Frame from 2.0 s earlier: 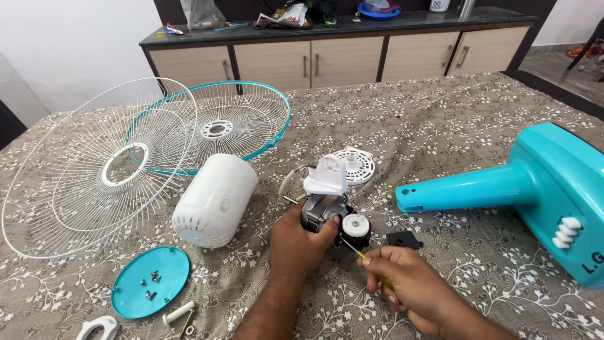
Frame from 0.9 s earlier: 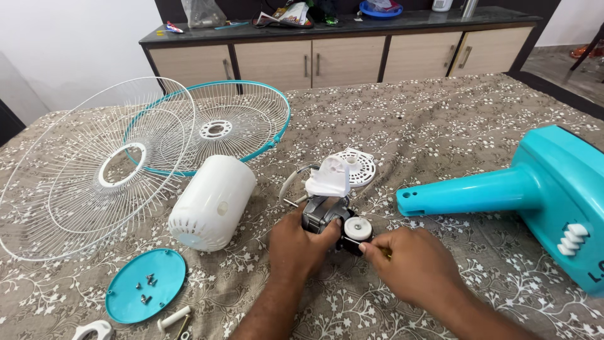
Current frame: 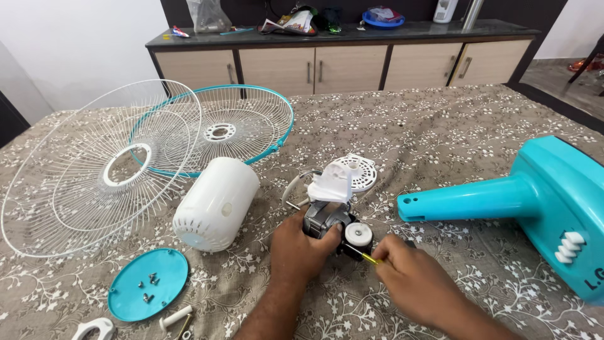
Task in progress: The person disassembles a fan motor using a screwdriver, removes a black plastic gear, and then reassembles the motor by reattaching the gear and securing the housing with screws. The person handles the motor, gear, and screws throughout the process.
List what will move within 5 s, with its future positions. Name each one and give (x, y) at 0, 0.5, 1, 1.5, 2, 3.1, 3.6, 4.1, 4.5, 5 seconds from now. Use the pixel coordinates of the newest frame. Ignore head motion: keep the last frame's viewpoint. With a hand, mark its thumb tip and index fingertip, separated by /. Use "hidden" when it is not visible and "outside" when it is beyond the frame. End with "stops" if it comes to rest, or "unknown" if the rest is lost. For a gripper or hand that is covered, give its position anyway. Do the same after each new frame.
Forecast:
yellow screwdriver: (371, 260) (374, 263) (365, 254) (361, 252) (367, 256) (442, 239) (454, 248) stops
small metal screw: hidden hidden hidden hidden hidden hidden hidden (380, 255) (349, 224) (342, 239)
left hand: (338, 229)/(314, 211) (336, 227)/(318, 211) (335, 228)/(315, 215) (335, 229)/(318, 214) (336, 228)/(320, 211) (331, 232)/(314, 202) (317, 233)/(306, 199) (313, 229)/(302, 198) stops
right hand: (380, 265)/(381, 258) (378, 246)/(373, 264) (369, 249)/(373, 277) (366, 258)/(382, 265) (365, 267)/(381, 266) (420, 239)/(424, 232) (394, 271)/(398, 263) (383, 256)/(386, 257) (358, 217)/(355, 213) (351, 242)/(347, 237)

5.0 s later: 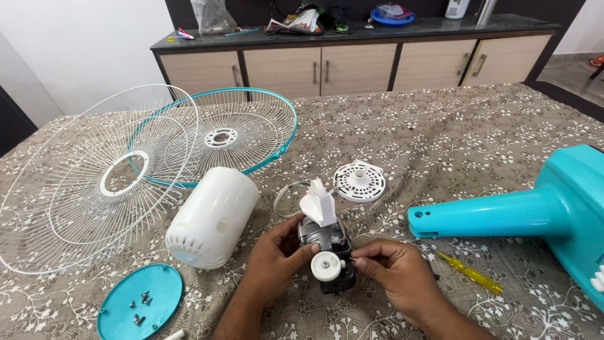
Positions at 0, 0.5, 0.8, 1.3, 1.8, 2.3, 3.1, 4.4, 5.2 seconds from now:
fan motor assembly with white bracket: (323, 237) (324, 238) (323, 238) (324, 239) (323, 236) (323, 238) (322, 238) (332, 244) (334, 246)
yellow screwdriver: (467, 270) (467, 270) (467, 270) (467, 270) (467, 270) (456, 268) (388, 288) (392, 286) (394, 283)
left hand: (317, 250)/(305, 214) (318, 249)/(308, 214) (317, 250)/(306, 215) (320, 252)/(307, 215) (316, 251)/(303, 216) (317, 253)/(305, 217) (318, 253)/(302, 221) (329, 261)/(303, 225) (334, 263)/(307, 222)
right hand: (358, 263)/(353, 257) (356, 264)/(353, 259) (354, 265)/(352, 262) (357, 262)/(360, 260) (391, 220)/(386, 226) (458, 279)/(459, 266) (387, 299)/(386, 272) (404, 295)/(394, 283) (397, 290)/(401, 301)

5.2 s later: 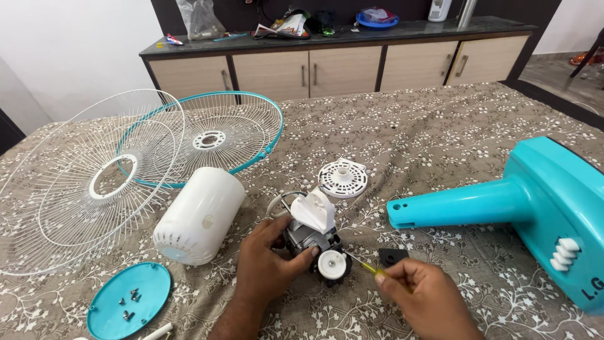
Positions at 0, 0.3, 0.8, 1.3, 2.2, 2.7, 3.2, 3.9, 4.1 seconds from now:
right hand: (377, 277)/(381, 287) (372, 280)/(383, 277) (381, 272)/(378, 272) (378, 272)/(380, 273) (377, 279)/(384, 287) (374, 280)/(383, 281) (371, 281)/(377, 280) (373, 277)/(379, 297) (373, 288)/(379, 282)

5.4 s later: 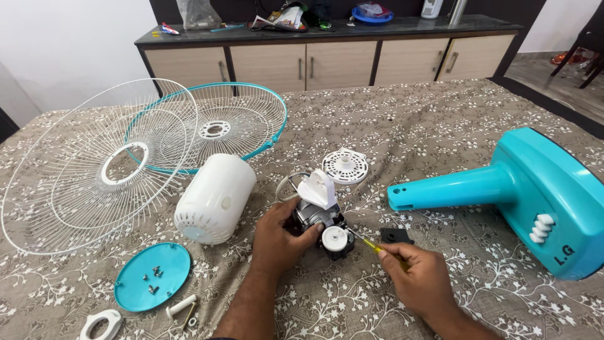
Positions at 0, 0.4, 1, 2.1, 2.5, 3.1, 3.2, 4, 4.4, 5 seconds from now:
yellow screwdriver: (379, 250) (382, 246) (364, 244) (374, 247) (372, 253) (370, 247) (375, 247) (367, 243) (373, 240) (367, 237)
right hand: (382, 256)/(377, 251) (376, 252)/(387, 246) (370, 250)/(382, 268) (371, 253)/(384, 250) (375, 242)/(375, 257) (372, 244)/(374, 253) (372, 257)/(378, 248) (376, 253)/(385, 259) (373, 249)/(380, 239) (374, 244)/(384, 245)

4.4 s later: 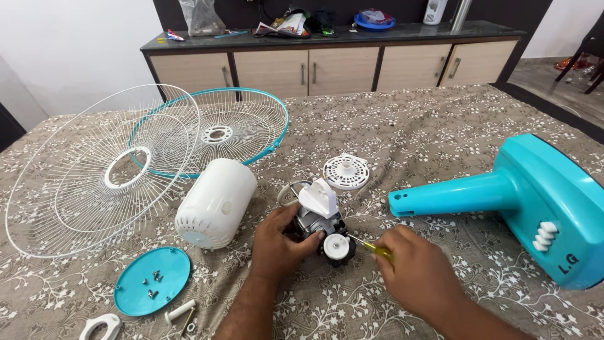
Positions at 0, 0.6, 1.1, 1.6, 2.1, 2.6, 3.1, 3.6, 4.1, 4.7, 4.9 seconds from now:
fan motor assembly with white bracket: (322, 222) (322, 223) (321, 223) (321, 223) (319, 222) (316, 223) (317, 225) (319, 225) (318, 228) (309, 221) (306, 217)
yellow screwdriver: (375, 248) (369, 245) (368, 245) (369, 244) (369, 253) (428, 230) (456, 245) stops
black plastic gearbox cover: (394, 240) (394, 240) (394, 240) (394, 240) (394, 240) (394, 240) (394, 240) (413, 246) (426, 239) (355, 234) (341, 238)
left hand: (322, 237)/(297, 204) (321, 237)/(298, 205) (321, 238)/(296, 203) (319, 238)/(296, 205) (318, 239)/(296, 207) (314, 237)/(296, 207) (311, 237)/(292, 196) (297, 219)/(290, 193) (347, 265)/(281, 205) (308, 255)/(291, 206) (306, 252)/(288, 205)
right hand: (375, 258)/(382, 247) (376, 252)/(386, 254) (374, 252)/(391, 262) (370, 250)/(382, 249) (371, 245)/(366, 265) (419, 234)/(429, 231) (421, 256)/(414, 226) (409, 262)/(412, 230) (418, 253)/(430, 232) (365, 238)/(364, 230) (355, 240)/(354, 232)

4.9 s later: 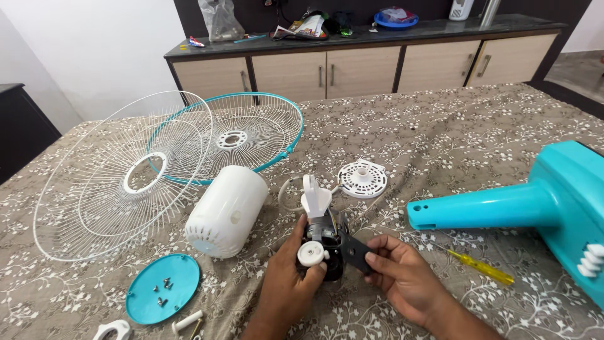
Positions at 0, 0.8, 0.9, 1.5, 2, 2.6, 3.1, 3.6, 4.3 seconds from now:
fan motor assembly with white bracket: (319, 229) (323, 231) (324, 231) (327, 240) (331, 241) (336, 239) (331, 236) (321, 247) (322, 246)
black plastic gearbox cover: (356, 253) (341, 260) (341, 260) (381, 241) (381, 247) (393, 230) (383, 238) (358, 263) (343, 274)
left hand: (318, 267)/(300, 216) (332, 267)/(301, 215) (330, 265)/(301, 213) (340, 294)/(297, 209) (348, 283)/(304, 223) (353, 274)/(305, 235) (325, 256)/(299, 224) (300, 244)/(300, 213) (300, 244)/(298, 214)
right hand: (372, 254)/(371, 245) (348, 270)/(348, 252) (347, 270)/(347, 252) (383, 246)/(370, 237) (383, 248)/(376, 244) (397, 233)/(379, 228) (392, 241)/(372, 233) (365, 270)/(359, 259) (346, 282)/(347, 263)

